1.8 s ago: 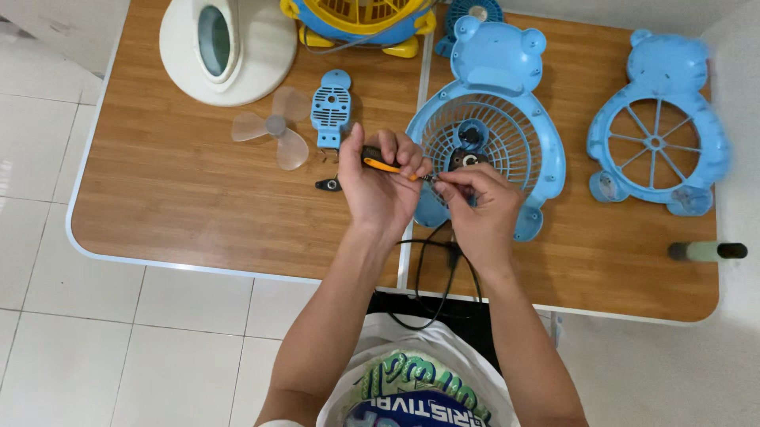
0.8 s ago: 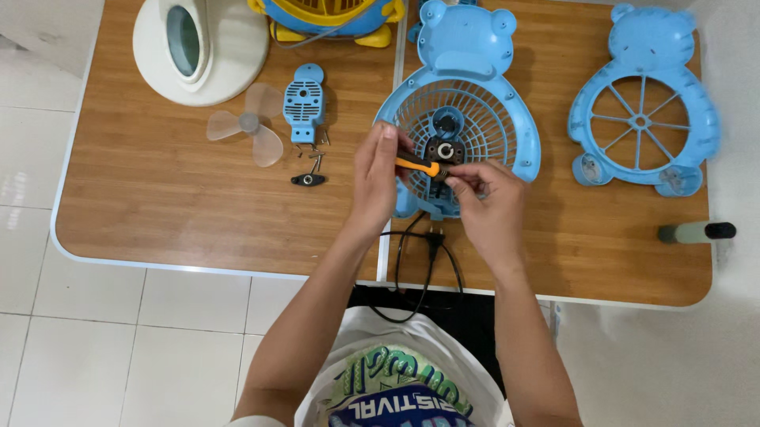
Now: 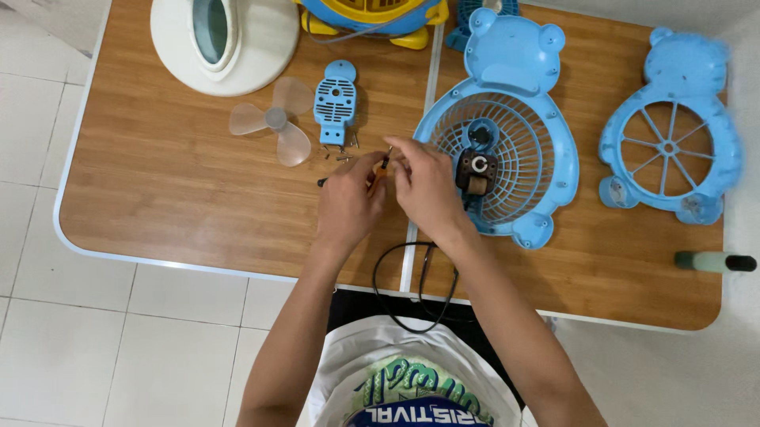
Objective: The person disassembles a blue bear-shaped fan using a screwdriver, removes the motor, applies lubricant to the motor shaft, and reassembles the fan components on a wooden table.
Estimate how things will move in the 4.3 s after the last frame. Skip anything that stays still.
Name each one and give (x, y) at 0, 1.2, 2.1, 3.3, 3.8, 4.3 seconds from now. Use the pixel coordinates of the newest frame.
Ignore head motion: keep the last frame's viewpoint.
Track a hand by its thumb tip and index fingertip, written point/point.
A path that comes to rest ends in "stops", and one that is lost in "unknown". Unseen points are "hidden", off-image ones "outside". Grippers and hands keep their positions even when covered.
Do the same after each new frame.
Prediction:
orange and black screwdriver: (379, 174) (366, 169) (362, 180) stops
blue bear-shaped fan housing with grille and motor: (499, 145) (499, 145) (500, 135) (500, 139) (500, 136) (495, 122)
metal motor rotor with shaft: (480, 164) (480, 164) (486, 164) (521, 170) (529, 183) (525, 168)
small metal screw: (389, 151) (372, 150) (360, 139) stops
left hand: (382, 183)/(382, 154) (370, 174)/(360, 160) (481, 172)/(486, 159) (469, 180)/(473, 153) (451, 177)/(454, 163) (446, 161)/(449, 147)
right hand: (397, 164)/(388, 139) (373, 165)/(377, 153) (500, 164)/(502, 147) (529, 169)/(532, 159) (538, 184)/(541, 172) (533, 165)/(537, 158)

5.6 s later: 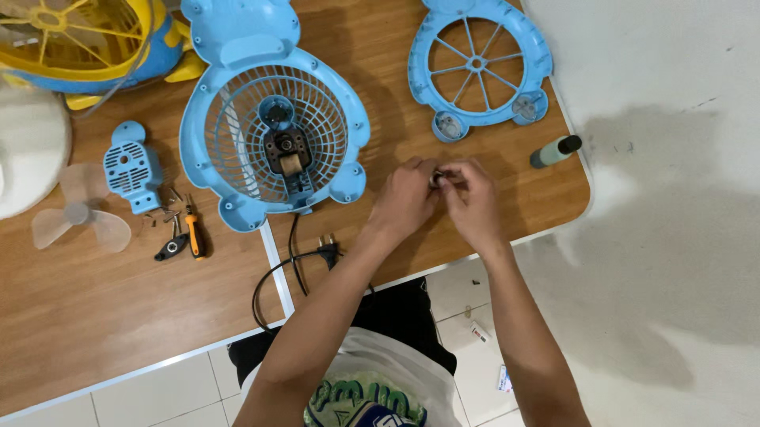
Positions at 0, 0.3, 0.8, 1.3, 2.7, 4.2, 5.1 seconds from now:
metal motor rotor with shaft: (437, 178) (431, 180) (441, 185) (443, 181) (461, 182) (390, 227) (390, 227)
pale green lubricant bottle: (552, 153) (552, 153) (552, 153) (552, 153) (534, 155) (267, 220) (277, 218)
black bottle cap: (570, 145) (570, 145) (570, 145) (570, 145) (560, 150) (250, 205) (262, 205)
left hand: (433, 193)/(435, 170) (430, 190)/(427, 171) (430, 194)/(430, 177) (429, 195)/(430, 171) (468, 187)/(473, 148) (282, 230)/(246, 198) (288, 230)/(258, 194)
right hand: (441, 180)/(440, 170) (451, 185)/(454, 174) (446, 189)/(447, 178) (454, 188)/(449, 171) (539, 159)/(561, 130) (266, 215)/(253, 183) (282, 219)/(276, 174)

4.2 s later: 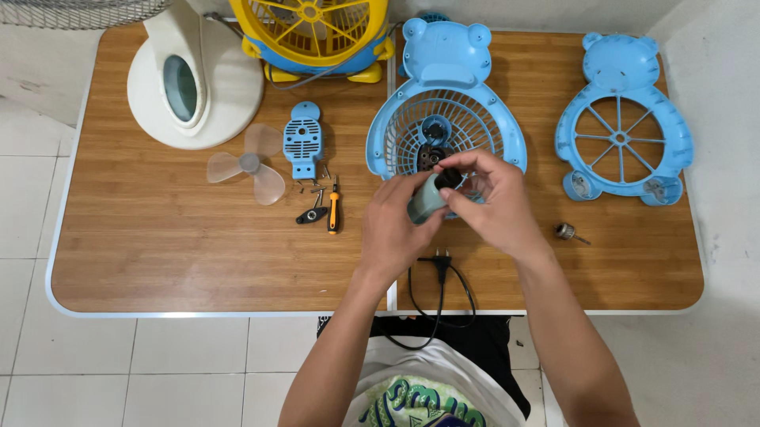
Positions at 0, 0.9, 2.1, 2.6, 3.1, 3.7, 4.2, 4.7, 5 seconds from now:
metal motor rotor with shaft: (568, 231) (568, 231) hidden hidden hidden hidden hidden (557, 225) (553, 214)
pale green lubricant bottle: (429, 198) (437, 199) (454, 196) (482, 187) (516, 185) (524, 187) (502, 183) (512, 194) (501, 190)
black bottle cap: (449, 179) (458, 182) (495, 174) (526, 178) (557, 176) (533, 192) (522, 192) stops
left hand: (446, 210)/(430, 174) (451, 211)/(442, 173) (463, 213)/(455, 178) (494, 208)/(484, 164) (528, 206)/(520, 170) (534, 205)/(531, 168) (514, 203)/(503, 169) (524, 215)/(515, 178) (513, 212)/(505, 175)
right hand: (442, 193)/(440, 163) (449, 201)/(458, 162) (494, 188)/(499, 158) (520, 191)/(516, 159) (542, 189)/(557, 170) (513, 195)/(520, 184) (519, 194)/(529, 176) (548, 231)/(552, 211) (543, 223)/(550, 204)

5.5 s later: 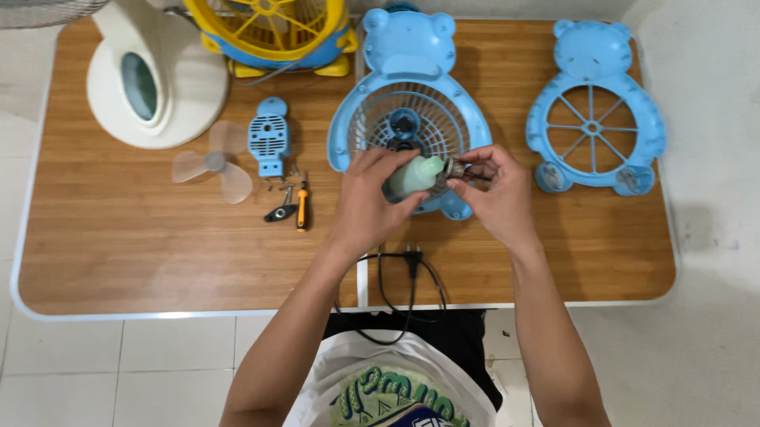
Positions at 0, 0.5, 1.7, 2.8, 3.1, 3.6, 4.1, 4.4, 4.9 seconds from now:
metal motor rotor with shaft: (455, 170) (408, 162) (406, 163) (406, 162) (408, 163) (411, 163) (413, 162) (425, 154) (429, 156)
pale green lubricant bottle: (413, 177) (374, 161) (382, 155) (389, 146) (392, 144) (388, 152) (382, 154) (382, 147) (393, 154)
left hand: (424, 196)/(416, 152) (374, 181)/(378, 140) (368, 164)/(383, 137) (373, 151)/(394, 132) (375, 157)/(398, 131) (377, 170)/(393, 135) (376, 171)/(386, 137) (381, 168)/(386, 128) (378, 169)/(389, 142)
right hand: (449, 183)/(462, 161) (402, 173)/(410, 153) (401, 177)/(407, 153) (402, 175)/(409, 150) (404, 175)/(411, 151) (407, 176)/(417, 153) (410, 176)/(421, 158) (420, 166)/(431, 143) (428, 164)/(433, 147)

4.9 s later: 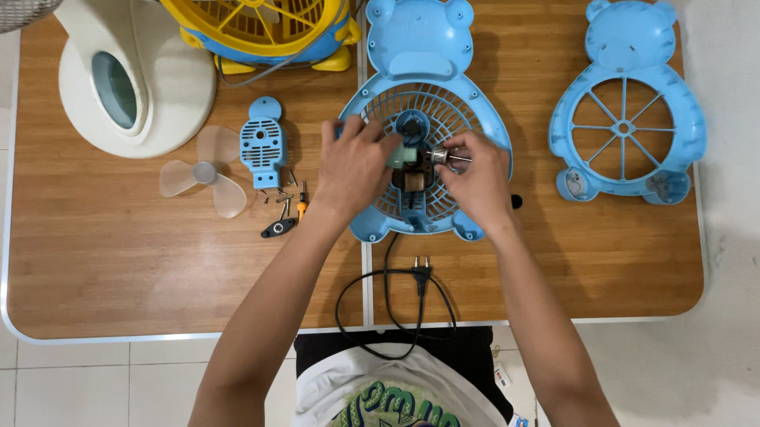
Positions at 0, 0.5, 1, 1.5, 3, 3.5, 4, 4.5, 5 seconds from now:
left hand: (382, 171)/(394, 141) (382, 170)/(395, 143) (384, 172)/(398, 143) (383, 166)/(400, 145) (383, 158)/(402, 147) (382, 157)/(401, 148) (379, 168)/(393, 142) (379, 154)/(397, 144) (390, 168)/(394, 137)

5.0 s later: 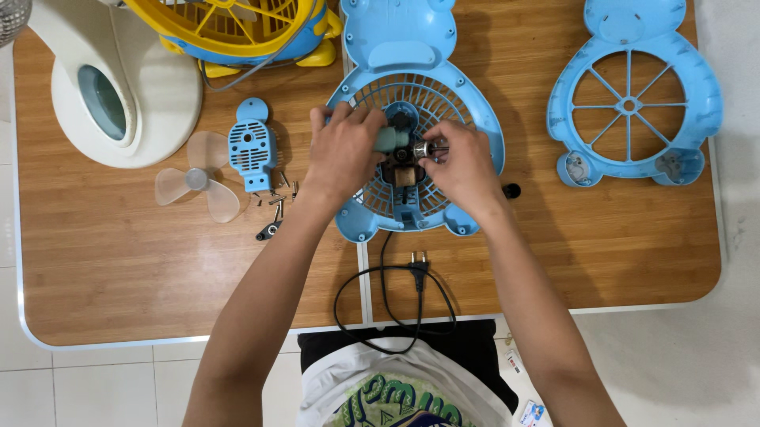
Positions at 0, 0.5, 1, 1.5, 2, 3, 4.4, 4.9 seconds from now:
metal motor rotor with shaft: (423, 148) (416, 140) (404, 142) (401, 144) (408, 135) (414, 128) (415, 135) (417, 137)
pale green lubricant bottle: (386, 139) (364, 139) (362, 142) (360, 142) (356, 145) (367, 139) (372, 151) (373, 142)
left hand: (379, 159)/(380, 127) (372, 163)/(364, 126) (352, 158)/(357, 130) (352, 157)/(355, 128) (374, 167)/(356, 131) (375, 162)/(365, 126) (382, 170)/(367, 142) (375, 163)/(368, 130)
right hand: (422, 161)/(427, 140) (415, 159)/(422, 130) (401, 159)/(409, 135) (398, 160)/(404, 137) (407, 148)/(415, 128) (418, 132)/(424, 124) (425, 136)/(424, 130) (422, 140)/(416, 136)

